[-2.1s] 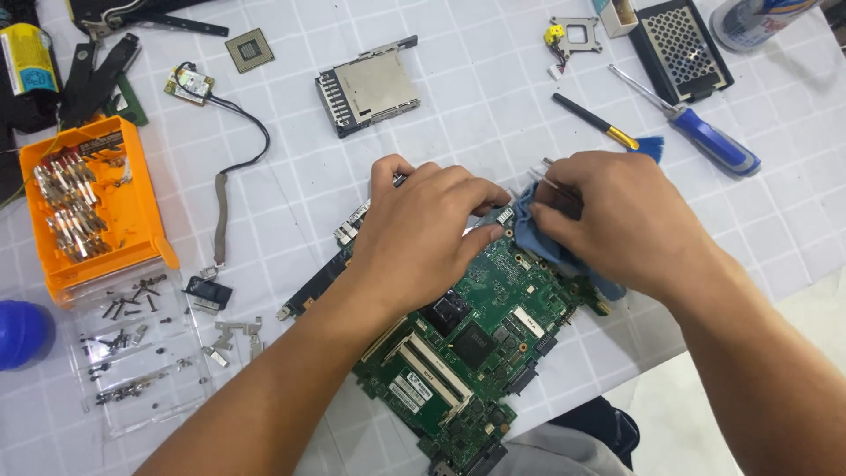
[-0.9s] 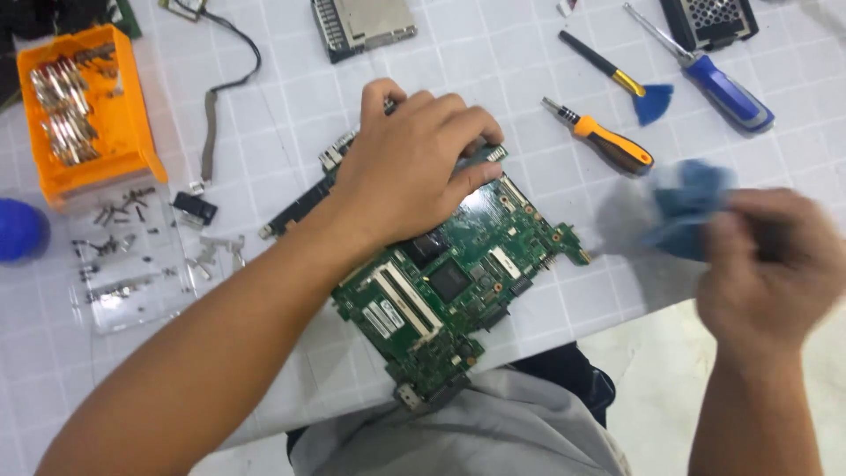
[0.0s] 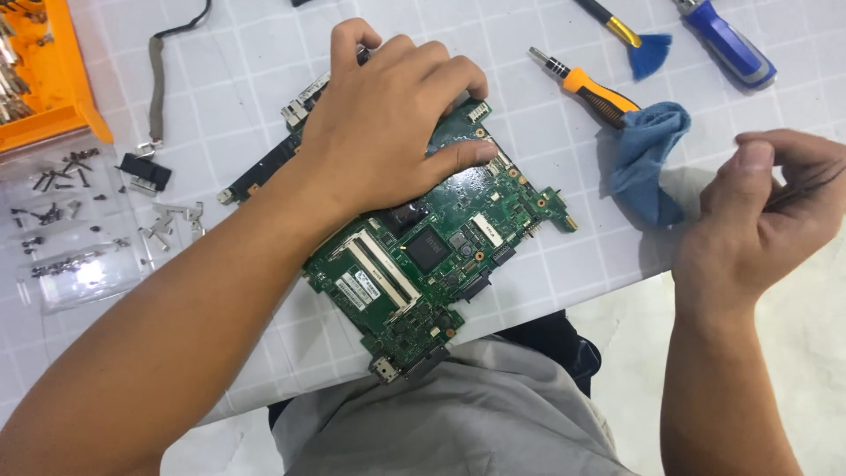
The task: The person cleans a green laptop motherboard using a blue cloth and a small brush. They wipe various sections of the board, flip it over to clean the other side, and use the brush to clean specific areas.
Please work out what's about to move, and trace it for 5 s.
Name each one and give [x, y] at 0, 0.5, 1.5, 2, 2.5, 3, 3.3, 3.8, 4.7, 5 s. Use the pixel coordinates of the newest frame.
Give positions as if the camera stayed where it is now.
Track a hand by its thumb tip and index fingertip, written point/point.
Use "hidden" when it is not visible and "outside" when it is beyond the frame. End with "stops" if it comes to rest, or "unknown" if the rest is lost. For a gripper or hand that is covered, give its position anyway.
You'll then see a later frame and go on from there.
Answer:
green laptop motherboard: [397, 214] [398, 220] [406, 211] [403, 204] [411, 174] [280, 99] [264, 103] [130, 122] [35, 191] hidden
metal tweezers: hidden hidden hidden hidden hidden hidden [690, 355] outside outside outside
left hand: [497, 152]/[473, 99] [484, 137]/[470, 102] [483, 130]/[476, 88] [476, 90]/[461, 64] outside unknown
right hand: [762, 145]/[748, 151] [741, 146]/[721, 190] [742, 149]/[685, 154] [741, 148]/[693, 159] [721, 145]/[694, 166] [744, 156]/[727, 185] [613, 298]/[605, 276] [458, 443]/[523, 475] [469, 459]/outside [572, 459]/[664, 374]

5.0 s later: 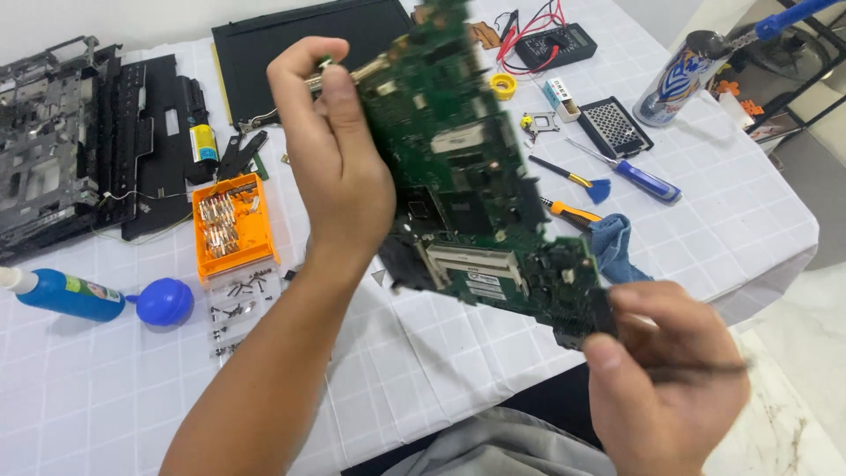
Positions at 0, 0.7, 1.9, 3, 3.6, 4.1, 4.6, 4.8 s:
green laptop motherboard: [456, 192] [424, 218] [434, 209] [439, 215] [449, 219] [457, 228] [476, 275] [490, 289]
metal tweezers: [701, 370] [623, 327] [612, 337] [620, 340] [618, 340] [626, 329] [654, 285] [664, 281]
left hand: [331, 78]/[344, 48] [397, 91]/[388, 77] [400, 83]/[364, 33] [414, 91]/[378, 37] [426, 103]/[375, 52] [435, 115]/[417, 105] [428, 207]/[433, 185] [426, 223]/[435, 201]
right hand: [599, 343]/[627, 300] [557, 323]/[554, 307] [539, 331]/[551, 298] [551, 327]/[559, 324] [557, 334]/[582, 298] [576, 314]/[575, 301] [612, 296]/[604, 285] [629, 291]/[616, 290]

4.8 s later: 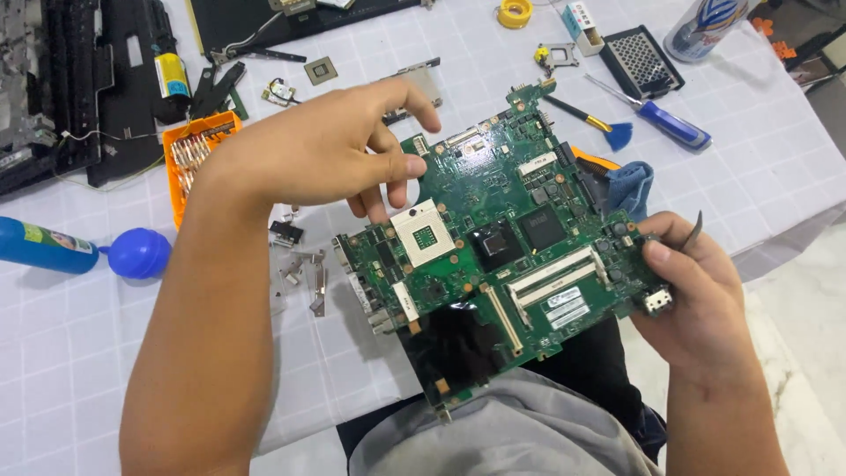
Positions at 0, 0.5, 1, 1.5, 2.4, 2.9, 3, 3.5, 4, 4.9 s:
green laptop motherboard: [493, 242] [491, 242] [492, 256] [490, 261] [543, 246] [549, 218] [560, 193] [485, 213] [458, 205] [417, 187]
metal tweezers: [691, 235] [684, 237] [682, 240] [683, 239] [717, 261] [782, 119] [773, 51] [516, 54] [511, 47] [439, 167]
left hand: [422, 164]/[433, 139] [452, 155]/[428, 62] [511, 240]/[512, 96] [501, 258]/[505, 93] [463, 173]/[602, 74] [481, 147]/[500, 23] [481, 125]/[477, 6] [408, 209]/[406, 215] [405, 233]/[416, 233] [402, 215]/[415, 203]
right hand: [649, 246]/[634, 244] [639, 249]/[628, 245] [634, 254]/[623, 244] [634, 252]/[622, 244] [663, 258]/[661, 235] [688, 132]/[688, 107] [684, 78]/[693, 61] [476, 96]/[484, 90] [503, 56]/[482, 44] [435, 167]/[436, 165]

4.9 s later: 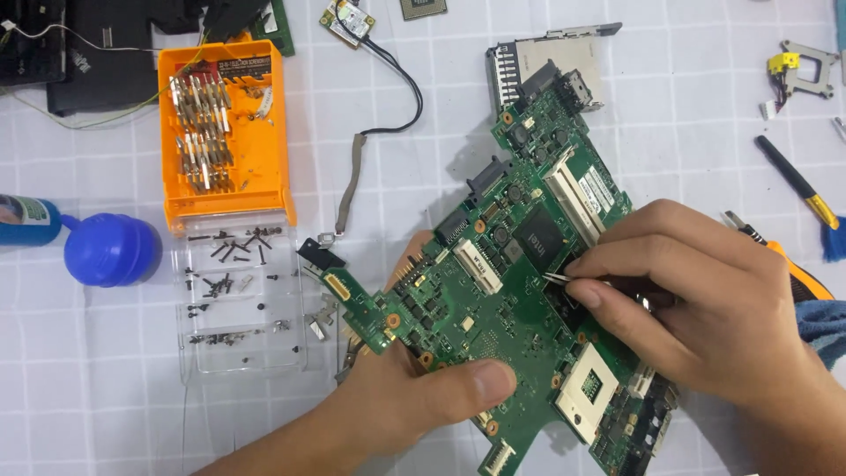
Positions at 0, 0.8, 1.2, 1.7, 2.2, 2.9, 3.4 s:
metal tweezers: [582, 284] [595, 259] [599, 252] [596, 249] [605, 257] hidden hidden
left hand: [503, 365]/[511, 293] [471, 337]/[420, 380] [458, 336]/[384, 354] [454, 338]/[393, 347] [458, 343]/[392, 366] [456, 338]/[401, 383] [468, 306]/[487, 314]
right hand: [575, 283]/[575, 274] [593, 258]/[599, 257] [603, 247]/[610, 256] [597, 249]/[617, 260] [606, 256]/[619, 266] [580, 282]/[572, 240] [585, 278]/[566, 237]

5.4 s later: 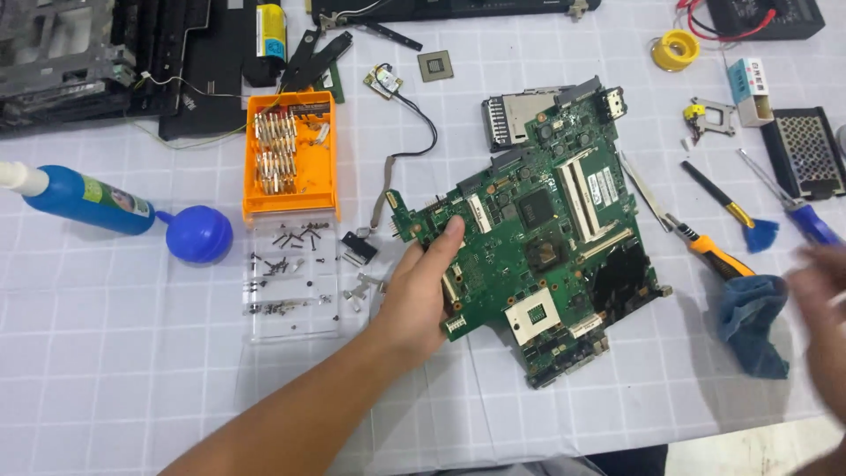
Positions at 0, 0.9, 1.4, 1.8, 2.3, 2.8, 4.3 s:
green laptop motherboard: [539, 251] [526, 254] [526, 250] [529, 252] [548, 247] [557, 288] [531, 204]
blue cloth: [753, 321] [530, 209] [525, 212] [530, 225] [773, 245] [741, 236] [741, 236]
left hand: [457, 218]/[452, 230] [457, 226]/[461, 235] [457, 224]/[452, 234] [465, 228]/[442, 240] [464, 225]/[419, 239] [479, 243]/[439, 231] [435, 205]/[483, 203]
right hand: [762, 294]/[774, 262] [543, 215]/[542, 201] [537, 223]/[533, 210] [545, 234]/[546, 216] [785, 253]/[804, 222] [552, 252]/[670, 128] [628, 352]/[664, 315]

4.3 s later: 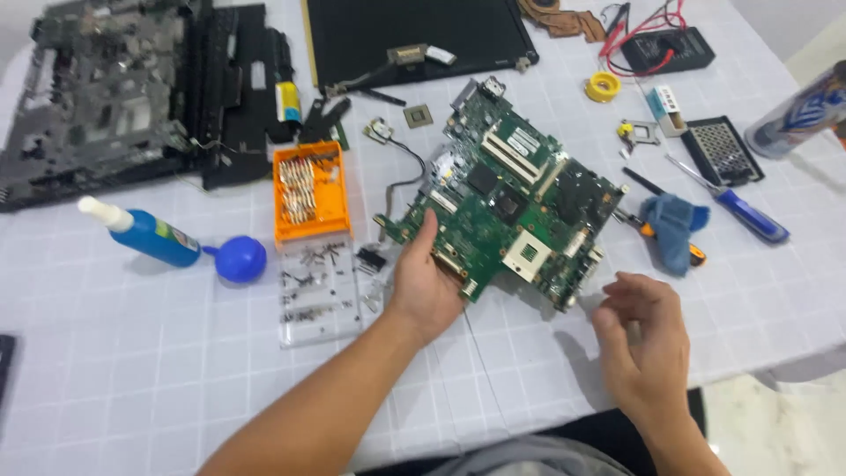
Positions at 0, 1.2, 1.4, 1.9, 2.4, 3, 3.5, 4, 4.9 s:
green laptop motherboard: [506, 201] [586, 220] [578, 234] [573, 255] [580, 256] [580, 261] [578, 268] [583, 274] [562, 271]
left hand: [433, 208]/[470, 207] [422, 249]/[516, 223] [434, 220]/[483, 201] [479, 227]/[496, 216] [497, 260]/[495, 235] [456, 216]/[483, 206] [452, 214]/[436, 250] [459, 226]/[462, 237] [474, 227]/[461, 200]
right hand: [602, 309]/[624, 275] [641, 313]/[693, 241] [651, 321]/[688, 241] [658, 303]/[689, 248] [669, 288]/[697, 244] [670, 290]/[697, 244] [659, 313]/[684, 284] [677, 317]/[685, 288] [661, 295]/[682, 258]

